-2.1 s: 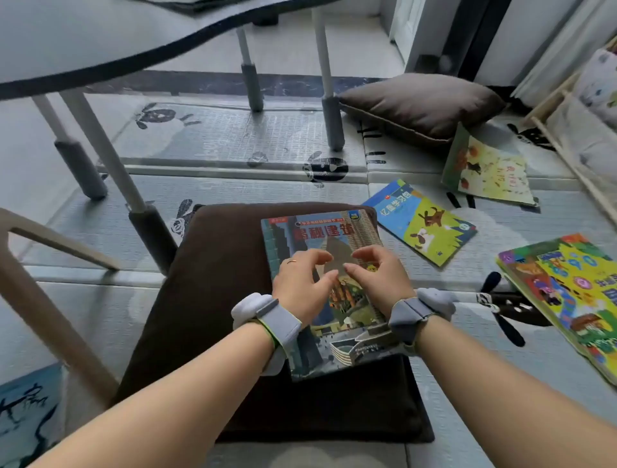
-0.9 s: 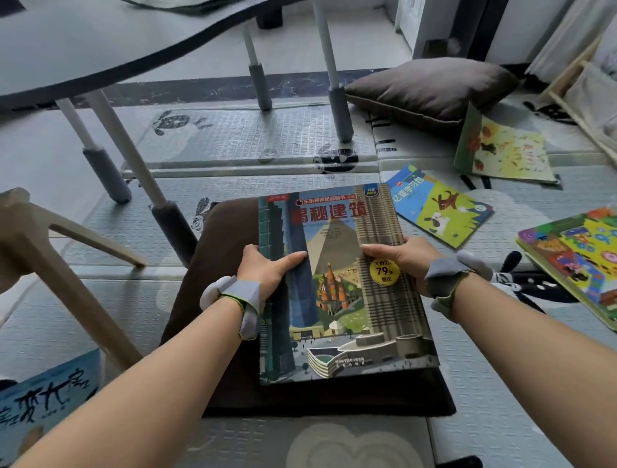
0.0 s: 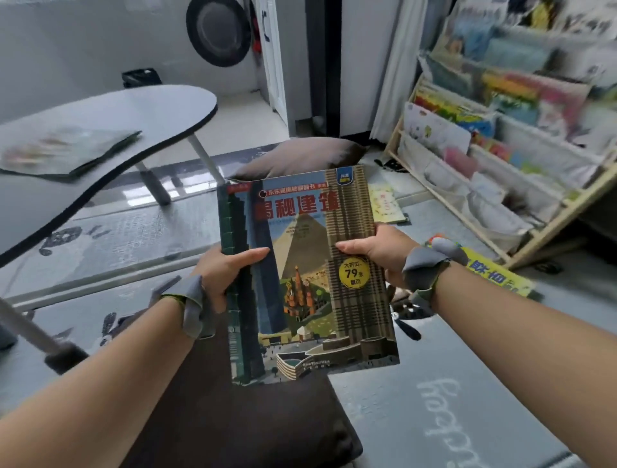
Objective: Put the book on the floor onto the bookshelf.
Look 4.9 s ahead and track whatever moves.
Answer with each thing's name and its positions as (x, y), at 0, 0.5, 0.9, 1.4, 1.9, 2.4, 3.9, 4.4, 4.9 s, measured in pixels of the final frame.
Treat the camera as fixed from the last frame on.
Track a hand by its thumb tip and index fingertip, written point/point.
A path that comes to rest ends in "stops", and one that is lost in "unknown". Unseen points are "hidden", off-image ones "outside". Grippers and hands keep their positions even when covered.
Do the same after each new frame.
architecture book with pyramid cover: (305, 274) (443, 174) (490, 126) (554, 69) outside outside outside outside outside
left hand: (273, 245)/(262, 249) (439, 117)/(416, 123) (511, 55)/(479, 64) outside outside outside outside outside outside
right hand: (334, 245)/(345, 236) (518, 118)/(514, 110) (596, 71)/(583, 68) outside outside outside outside outside outside

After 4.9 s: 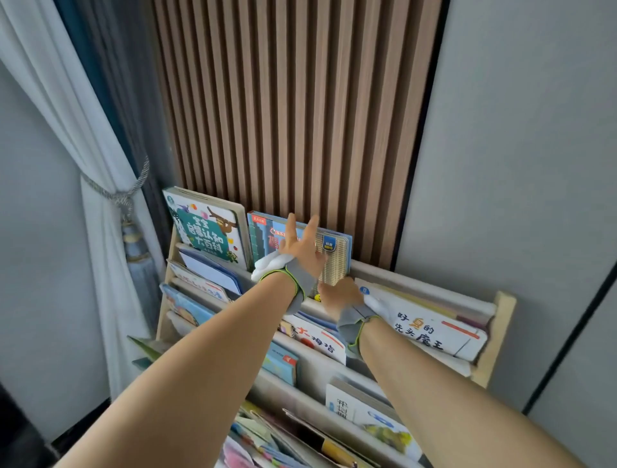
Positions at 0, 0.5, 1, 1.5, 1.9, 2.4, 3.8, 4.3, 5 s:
architecture book with pyramid cover: (323, 257) (287, 246) stops
left hand: (322, 255)/(317, 217) (323, 298)/(296, 271) outside outside outside outside outside outside outside
right hand: (325, 279)/(334, 285) (333, 309)/(331, 310) outside outside outside outside outside outside outside

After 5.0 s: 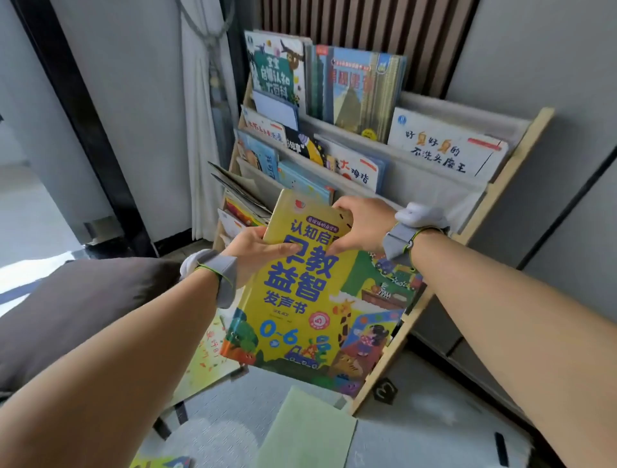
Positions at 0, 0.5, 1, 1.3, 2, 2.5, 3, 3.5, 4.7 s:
thick yellow early-learning book: (320, 294) (358, 200) (452, 74) (466, 39) (444, 75) (430, 115) (417, 138) (393, 163) (349, 142)
left hand: (300, 249)/(297, 241) (326, 147)/(323, 156) (401, 31)/(374, 59) (416, 14)/(387, 37) (409, 36)/(371, 54) (405, 83)/(366, 93) (403, 107)/(367, 66) (352, 141)/(372, 109) (185, 175)/(186, 171)
right hand: (323, 251)/(329, 214) (349, 150)/(366, 129) (425, 20)/outside outside (426, 19)/outside (413, 65)/(430, 43) (402, 108)/(414, 102) (391, 136)/(393, 137) (192, 170)/(198, 170)

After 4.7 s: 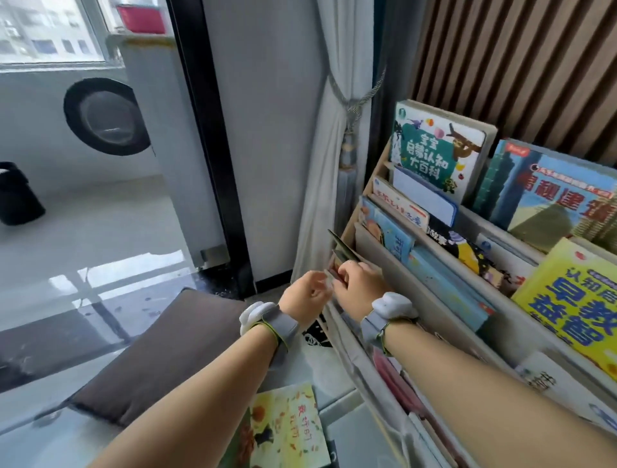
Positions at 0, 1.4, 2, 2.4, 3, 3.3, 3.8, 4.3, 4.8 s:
autumn-leaves picture book: (281, 429) (276, 441) (283, 450) (281, 458) outside outside outside outside outside
left hand: (328, 288)/(326, 275) outside/(230, 456) (249, 458)/(235, 447) outside/(248, 460) outside outside outside outside outside
right hand: (334, 279)/(339, 274) (299, 450)/(301, 425) (294, 459)/(292, 438) (295, 460)/(290, 440) outside/(252, 453) outside outside outside outside

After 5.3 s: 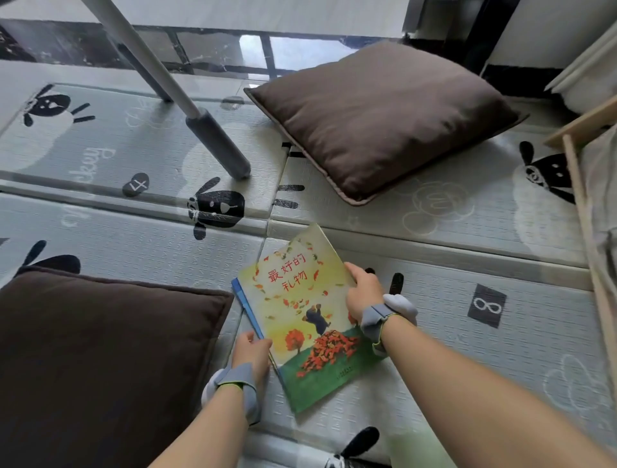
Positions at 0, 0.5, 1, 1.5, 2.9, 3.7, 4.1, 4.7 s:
autumn-leaves picture book: (310, 317) (323, 319) (383, 292) outside hidden hidden hidden hidden
blue and green booklet with dogs: (245, 307) (255, 274) hidden hidden hidden hidden hidden hidden
left hand: (273, 343)/(262, 338) (289, 312)/(278, 307) (327, 257)/(333, 263) (554, 243)/(551, 220) unknown
right hand: (356, 284)/(340, 261) (360, 303)/(357, 295) (445, 288)/(446, 263) outside unknown

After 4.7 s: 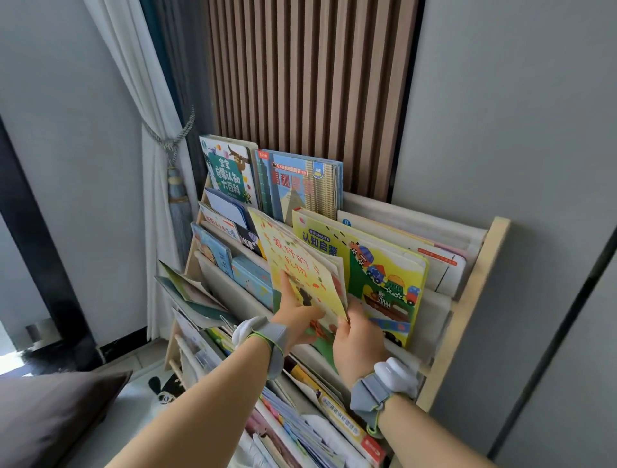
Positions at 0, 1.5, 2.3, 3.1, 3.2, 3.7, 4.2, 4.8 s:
autumn-leaves picture book: (303, 280) (306, 311) (307, 326) stops
left hand: (321, 313)/(281, 270) (320, 329)/(306, 274) (241, 458)/(235, 418) outside outside outside outside outside
right hand: (345, 312)/(342, 293) (331, 371)/(344, 352) outside outside outside outside outside outside

